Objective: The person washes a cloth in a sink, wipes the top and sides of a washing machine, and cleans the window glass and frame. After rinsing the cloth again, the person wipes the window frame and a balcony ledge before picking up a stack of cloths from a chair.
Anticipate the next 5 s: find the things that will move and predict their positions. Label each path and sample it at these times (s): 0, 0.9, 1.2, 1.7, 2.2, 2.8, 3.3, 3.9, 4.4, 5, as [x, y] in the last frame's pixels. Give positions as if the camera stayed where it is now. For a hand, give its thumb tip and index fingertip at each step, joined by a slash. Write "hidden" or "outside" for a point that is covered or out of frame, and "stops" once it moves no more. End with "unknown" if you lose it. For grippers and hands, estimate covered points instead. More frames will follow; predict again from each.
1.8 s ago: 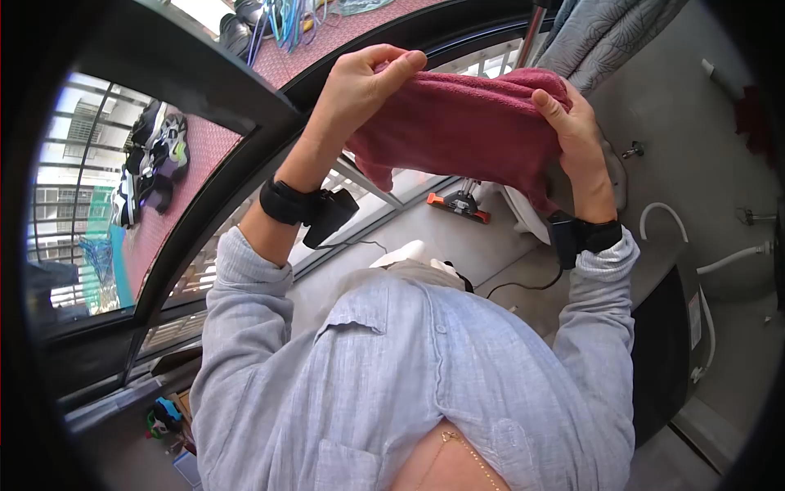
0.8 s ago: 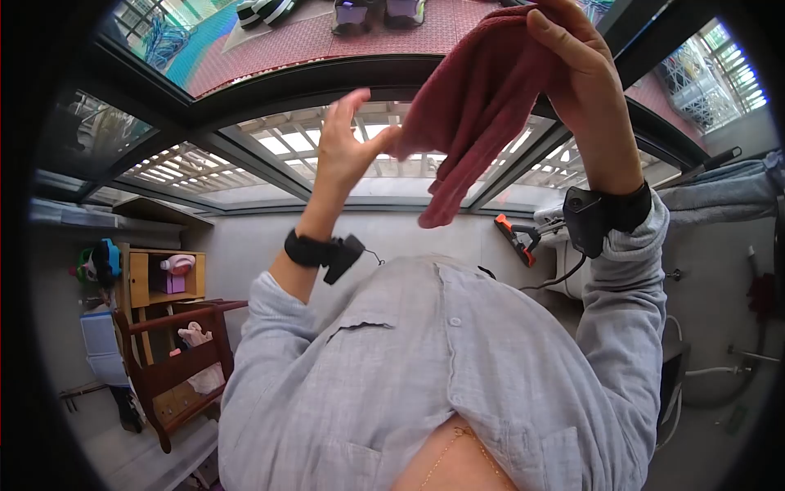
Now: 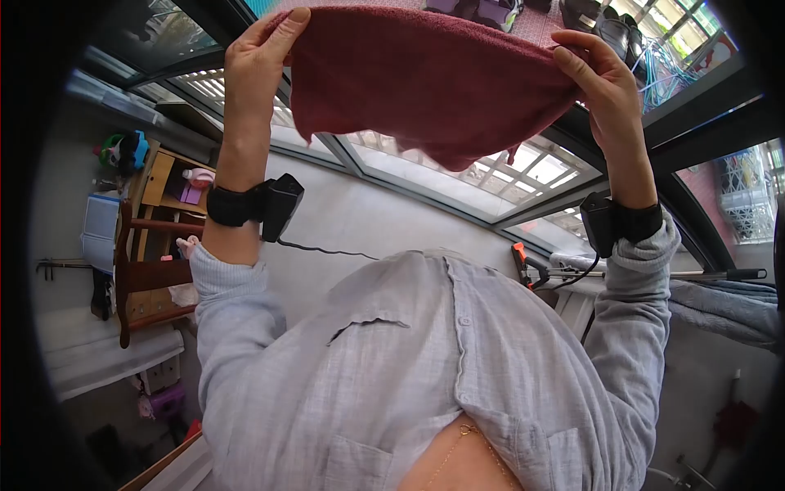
dark red cloth: [429, 83] [414, 101] [385, 117] [442, 127] [459, 164] [502, 145] [454, 146] [383, 118] [369, 130] [406, 135]
black-framed sliding window pane: [540, 18] [540, 18] [540, 18] [540, 18] [540, 18] [540, 18] [540, 18] outside [508, 41] [528, 45]
left hand: [305, 13]/[305, 21] [319, 21]/[331, 25] [299, 60]/[306, 63] [412, 150]/[413, 123] [480, 112]/[465, 124] [483, 123]/[486, 99] [433, 125]/[445, 111] [345, 87]/[377, 83] [317, 107]/[353, 96] [372, 109]/[393, 104]
right hand: [565, 51]/[555, 31] [533, 84]/[521, 83] [494, 81]/[474, 86] [480, 78]/[461, 79] [495, 128]/[482, 129] [560, 109]/[537, 99] [669, 110]/[694, 110] [718, 118]/[745, 127] [744, 156]/[763, 173] [760, 201]/[773, 220]

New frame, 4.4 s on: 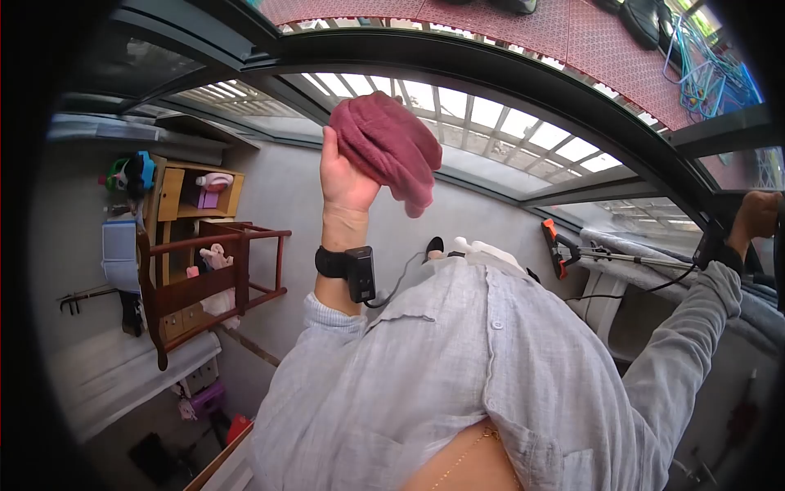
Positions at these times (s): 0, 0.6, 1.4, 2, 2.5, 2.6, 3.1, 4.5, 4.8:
dark red cloth: [390, 145] [435, 152] [351, 149] outside [349, 5] [347, 7] outside outside outside
black-framed sliding window pane: [540, 27] [559, 27] [622, 7] [694, 22] stops
left hand: [325, 126]/[366, 106] [391, 127]/[415, 113] [281, 77]/[287, 85] unknown

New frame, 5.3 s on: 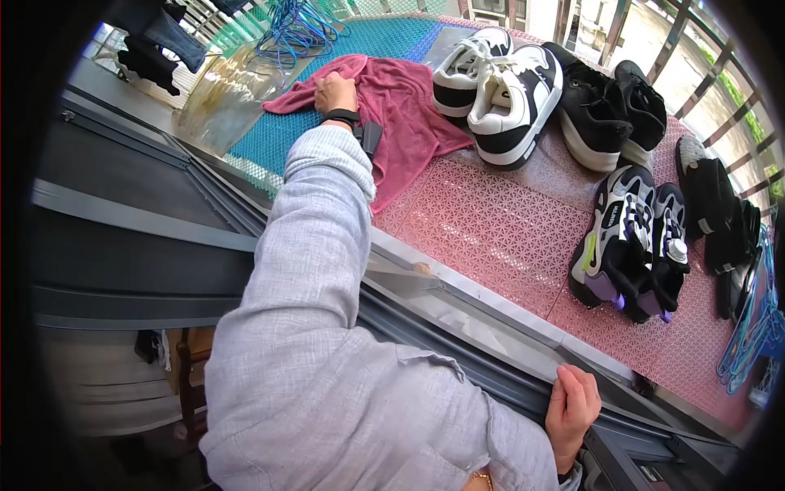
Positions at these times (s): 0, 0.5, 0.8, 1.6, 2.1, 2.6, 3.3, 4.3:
dark red cloth: [392, 117] [384, 121] [391, 122] [370, 86] [380, 103] [372, 114] [383, 63] [379, 96]
left hand: [351, 77]/[335, 82] [364, 72]/[352, 74] [377, 66]/[368, 66] [438, 82]/[420, 71] [319, 84]/[316, 90] [326, 62]/[319, 60] [441, 59]/[428, 37] [363, 141]/[338, 141]
right hand: [559, 379]/[563, 369] [556, 380]/[561, 372] [562, 377]/[566, 368] [560, 380]/[564, 373] [564, 375]/[569, 366] [566, 374]/[571, 364] [568, 375]/[571, 368] [551, 393]/[554, 389]

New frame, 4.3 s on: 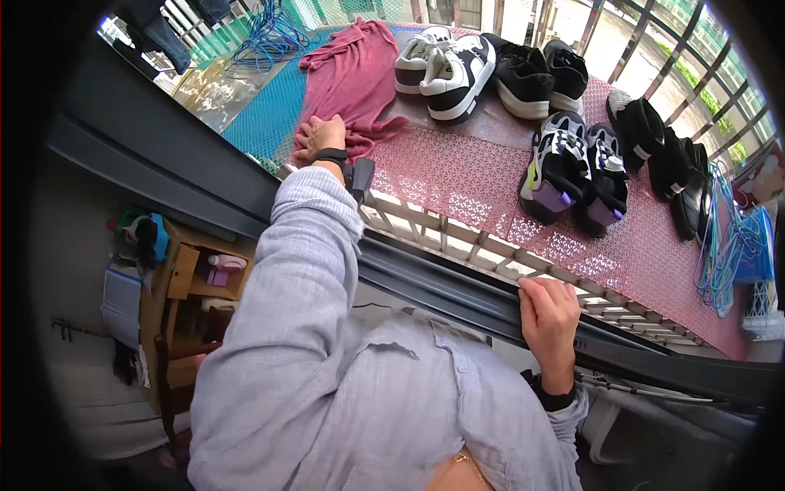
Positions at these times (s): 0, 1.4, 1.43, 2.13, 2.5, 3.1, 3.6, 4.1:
dark red cloth: [347, 86] [273, 115] stops
black-framed sliding window pane: [687, 387] [734, 352] [735, 356] [578, 223] [525, 146] [506, 89] [506, 89] hidden
black-framed sliding window pane: [135, 166] [223, 164] [224, 163] [262, 80] [233, 58] stops
left hand: [335, 117]/[313, 121] [237, 215]/[216, 203] [236, 216]/[217, 203] [223, 268]/[218, 229] [228, 342]/[230, 335] [246, 407]/[246, 401] outside/[255, 490] [228, 487]/[231, 484]
right hand: [526, 290]/[527, 282] [635, 372]/[674, 370] [633, 372]/[672, 370] [333, 304]/[355, 269] [269, 247]/[247, 218] [271, 299]/[245, 283] [209, 410]/[203, 409] [223, 396]/[221, 393]

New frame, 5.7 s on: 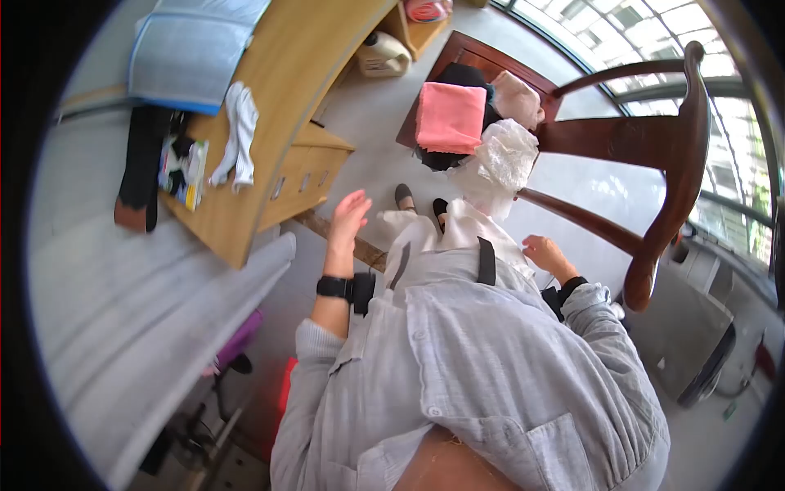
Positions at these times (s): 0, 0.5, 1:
stack of folded pink and dark cloths: [450, 118] [450, 117] [456, 102]
left hand: [369, 197]/[362, 188] [433, 120]/[418, 109] [448, 103]/[443, 103]
right hand: [525, 249]/[525, 242] [510, 178]/[531, 167] [523, 98]/[543, 85]

